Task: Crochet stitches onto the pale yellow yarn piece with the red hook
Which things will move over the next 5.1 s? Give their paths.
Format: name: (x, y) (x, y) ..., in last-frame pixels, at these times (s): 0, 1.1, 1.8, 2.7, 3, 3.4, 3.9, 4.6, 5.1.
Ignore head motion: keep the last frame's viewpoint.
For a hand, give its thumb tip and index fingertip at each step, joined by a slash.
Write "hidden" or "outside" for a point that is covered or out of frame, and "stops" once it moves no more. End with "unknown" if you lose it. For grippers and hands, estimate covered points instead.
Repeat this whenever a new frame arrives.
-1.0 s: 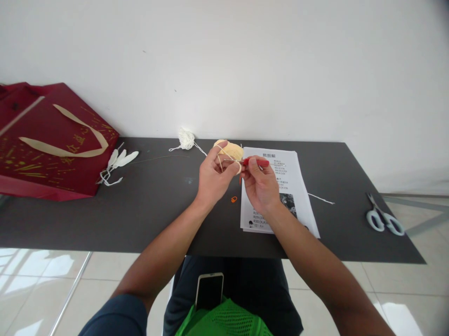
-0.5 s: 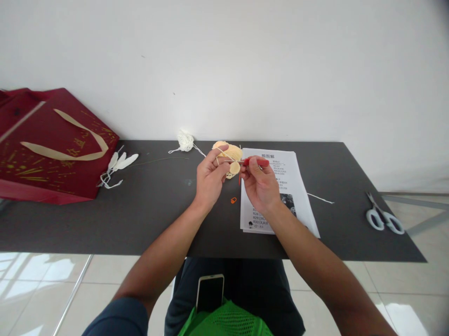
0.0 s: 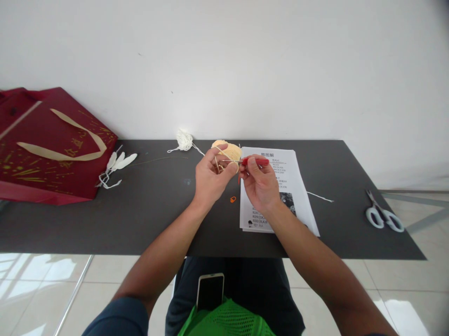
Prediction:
left hand: (239, 164)/(229, 146) (241, 163)/(230, 156) (241, 162)/(229, 157) (242, 170)/(229, 150) (240, 168)/(230, 150) (240, 169)/(234, 149) (229, 182)/(243, 164) (243, 166)/(226, 141) (241, 164)/(226, 144)
right hand: (251, 158)/(249, 160) (245, 162)/(248, 160) (242, 164)/(247, 160) (245, 161)/(251, 158) (246, 161)/(250, 158) (242, 163)/(248, 160) stops

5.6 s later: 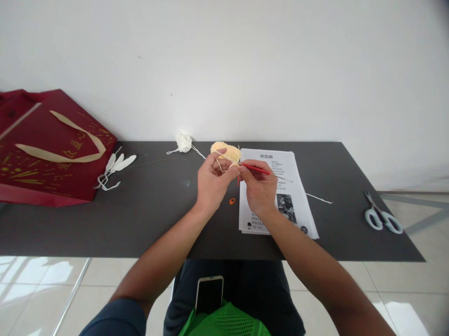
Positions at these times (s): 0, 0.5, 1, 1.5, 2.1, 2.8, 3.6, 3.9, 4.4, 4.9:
red crochet hook: (255, 168) (256, 167) (259, 155) (254, 163) (257, 167) (254, 174) (261, 155) (264, 159) (263, 159) (254, 162)
pale yellow crochet piece: (235, 167) (233, 168) (235, 158) (233, 163) (233, 163) (231, 162) (229, 161) (227, 164) (225, 168) (231, 165)
left hand: (240, 165)/(228, 151) (241, 166)/(224, 147) (241, 159)/(227, 139) (239, 161)/(218, 140) (237, 161)/(208, 134) (234, 159)/(217, 143) (233, 160)/(216, 140) (232, 164)/(219, 140) (228, 170)/(227, 147) (237, 163)/(229, 147)
right hand: (240, 168)/(244, 164) (244, 165)/(243, 163) (244, 150)/(243, 153) (244, 159)/(242, 159) (245, 161)/(244, 161) (239, 169)/(238, 162) (255, 155)/(259, 156) (255, 158)/(260, 159) (255, 159)/(259, 160) (250, 158)/(251, 162)

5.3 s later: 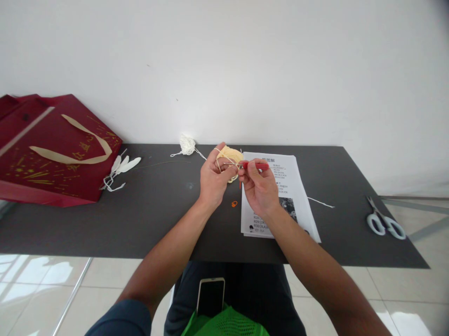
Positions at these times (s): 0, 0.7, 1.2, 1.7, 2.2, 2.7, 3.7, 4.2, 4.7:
red crochet hook: (256, 165) (257, 166) (264, 168) (265, 170) (258, 181) (253, 188) (258, 165) (258, 167) (268, 169)
left hand: (239, 167)/(225, 144) (240, 169)/(228, 148) (234, 167)/(223, 148) (232, 166)/(221, 148) (229, 165)/(220, 149) (227, 163)/(218, 151) (236, 166)/(225, 149) (236, 166)/(215, 145) (235, 167)/(214, 144)
right hand: (250, 161)/(252, 164) (251, 163)/(251, 164) (254, 164)/(258, 166) (254, 166)/(258, 167) (244, 177)/(245, 175) (238, 181)/(237, 176) (254, 161)/(253, 162) (253, 163)/(252, 164) (257, 166)/(261, 167)

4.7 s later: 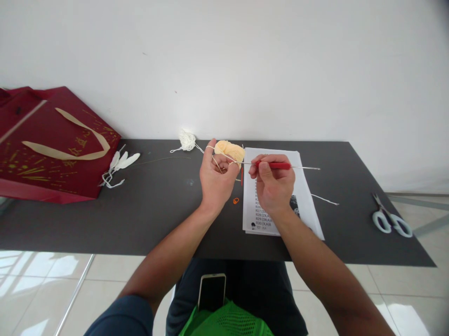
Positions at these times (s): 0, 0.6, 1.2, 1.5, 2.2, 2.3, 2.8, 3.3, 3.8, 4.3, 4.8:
red crochet hook: (272, 165) (267, 178) (257, 187) (256, 186) (270, 169) (270, 169) (276, 161) (271, 158) (264, 160) (264, 161) (259, 171)
left hand: (237, 163)/(216, 138) (235, 163)/(216, 140) (233, 161)/(216, 143) (236, 156)/(221, 142) (242, 165)/(228, 144) (241, 165)/(226, 143) (239, 169)/(232, 138) (242, 168)/(237, 143) (242, 162)/(228, 137) (239, 159)/(224, 136) (239, 157)/(222, 137)
right hand: (261, 162)/(265, 162) (251, 174)/(252, 173) (241, 180)/(239, 175) (240, 179)/(239, 174) (254, 166)/(261, 164) (253, 168)/(260, 167) (264, 159)/(272, 159) (264, 156)/(268, 157) (257, 157)/(262, 157) (257, 157)/(256, 157) (247, 168)/(247, 161)

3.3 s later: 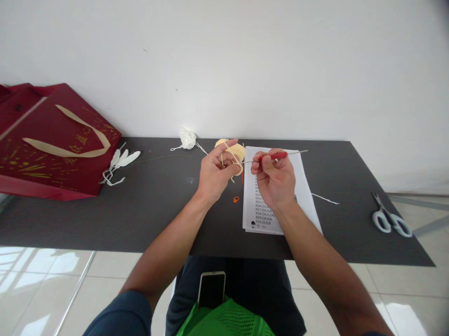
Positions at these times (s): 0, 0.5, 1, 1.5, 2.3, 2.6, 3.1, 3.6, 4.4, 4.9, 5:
red crochet hook: (272, 157) (264, 159) (264, 160) (260, 170) (262, 158) (265, 159) (272, 158) (272, 158) (270, 162) stops
pale yellow crochet piece: (237, 167) (238, 163) (235, 162) (235, 160) (236, 161) (236, 162) (234, 163) (231, 166) (227, 168) stops
left hand: (243, 167)/(238, 141) (242, 160)/(229, 136) (239, 157)/(224, 135) (239, 155)/(223, 135) (240, 157)/(226, 137) (240, 159)/(227, 138) (239, 161)/(228, 138) (236, 167)/(235, 145) (229, 171)/(235, 156) (229, 172)/(236, 162) (229, 172)/(235, 162)
right hand: (265, 155)/(269, 155) (258, 155)/(262, 156) (257, 156)/(257, 155) (247, 166)/(248, 159) (253, 158)/(256, 156) (254, 158)/(259, 156) (260, 157)/(265, 158) (260, 158)/(265, 159) (255, 164)/(261, 162) (258, 164)/(262, 164) (258, 163)/(261, 163)

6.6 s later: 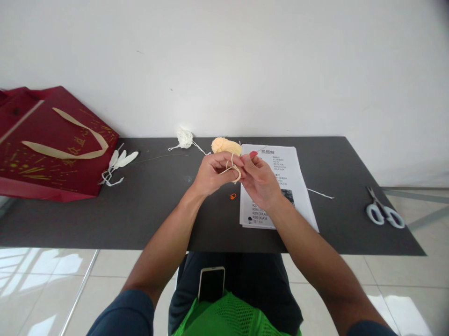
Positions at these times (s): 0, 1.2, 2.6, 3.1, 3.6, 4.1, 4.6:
red crochet hook: (250, 157) (233, 145) (222, 146) stops
orange stitch marker: (233, 196) (232, 196) (241, 157) stops
left hand: (243, 174)/(241, 166) (240, 164)/(233, 159) (240, 160)/(235, 157) stops
right hand: (246, 153)/(242, 167) (239, 196)/(234, 198) (245, 159)/(242, 157) (241, 161)/(243, 159) stops

